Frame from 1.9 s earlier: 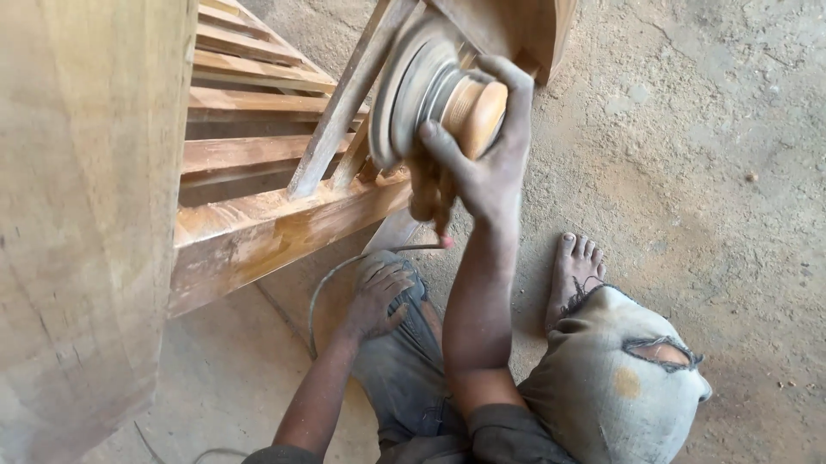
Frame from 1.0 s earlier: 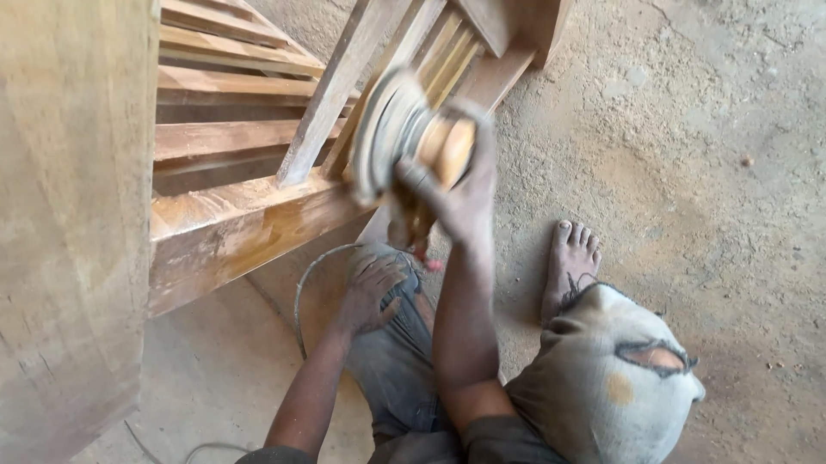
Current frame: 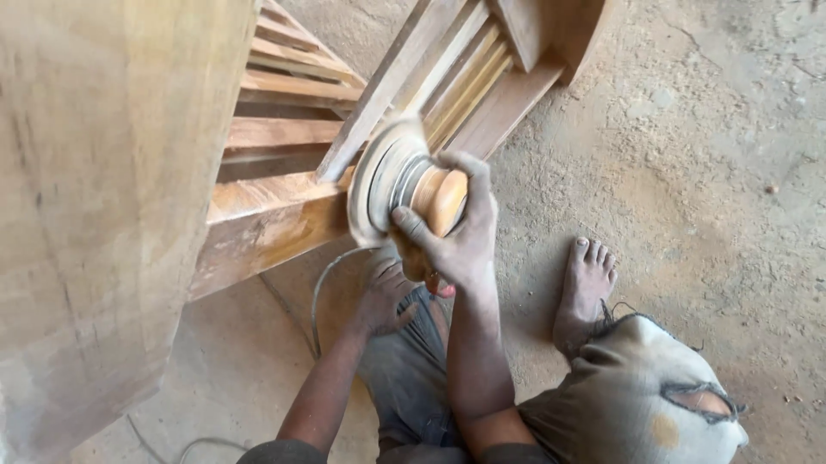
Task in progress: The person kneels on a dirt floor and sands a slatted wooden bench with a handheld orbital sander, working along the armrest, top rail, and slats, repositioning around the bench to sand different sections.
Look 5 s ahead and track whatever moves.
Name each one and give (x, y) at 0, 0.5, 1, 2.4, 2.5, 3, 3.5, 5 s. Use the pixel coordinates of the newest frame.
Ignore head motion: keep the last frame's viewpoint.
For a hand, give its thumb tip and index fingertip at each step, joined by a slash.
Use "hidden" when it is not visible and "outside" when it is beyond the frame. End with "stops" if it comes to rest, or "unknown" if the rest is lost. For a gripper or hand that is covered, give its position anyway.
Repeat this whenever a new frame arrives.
orange and gray orbital sander: (408, 188) (413, 184) (496, 108) (429, 157) (431, 159) (435, 144) (480, 88) (488, 100)
right hand: (403, 205)/(448, 151) (407, 200)/(451, 147) (456, 120)/(544, 117) (393, 185)/(472, 170) (389, 187)/(469, 170) (397, 175)/(481, 143) (434, 119)/(535, 94) (468, 113)/(526, 67)

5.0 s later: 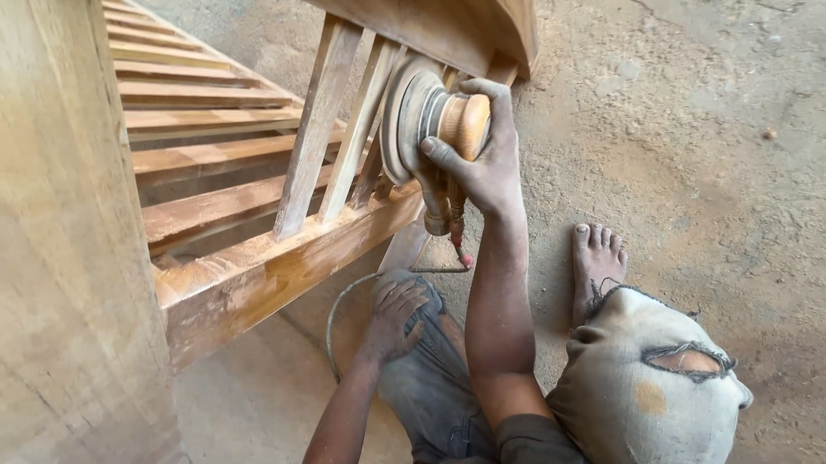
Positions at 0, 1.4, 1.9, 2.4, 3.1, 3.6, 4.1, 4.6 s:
orange and gray orbital sander: (436, 121) (439, 119) (408, 192) (410, 184) (421, 173) (417, 179) (471, 135) (454, 123)
right hand: (420, 138)/(465, 82) (423, 130)/(465, 80) (399, 213)/(432, 158) (401, 202)/(438, 146) (415, 188)/(449, 133) (409, 200)/(443, 145) (439, 144)/(513, 122) (418, 134)/(494, 121)

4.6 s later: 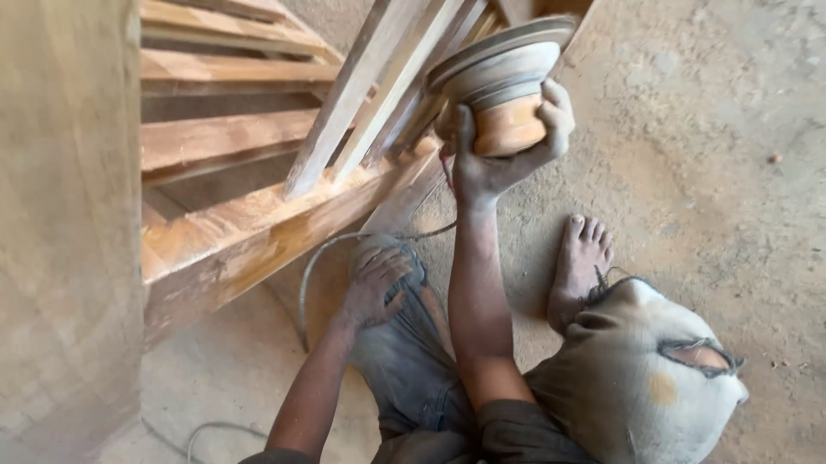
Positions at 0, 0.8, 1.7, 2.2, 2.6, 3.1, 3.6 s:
orange and gray orbital sander: (502, 89) (474, 108) (434, 155) (424, 158) (445, 148) (439, 149) (512, 137)
left hand: (415, 287)/(418, 260) (420, 287)/(420, 259) (424, 287)/(423, 258) (425, 287)/(423, 256) (424, 287)/(425, 256) (422, 287)/(422, 256) (431, 273)/(424, 245)
right hand: (454, 93)/(553, 97) (424, 112)/(521, 100) (397, 151)/(486, 135) (379, 161)/(470, 139) (407, 134)/(497, 118) (399, 144)/(484, 113) (497, 113)/(593, 77)

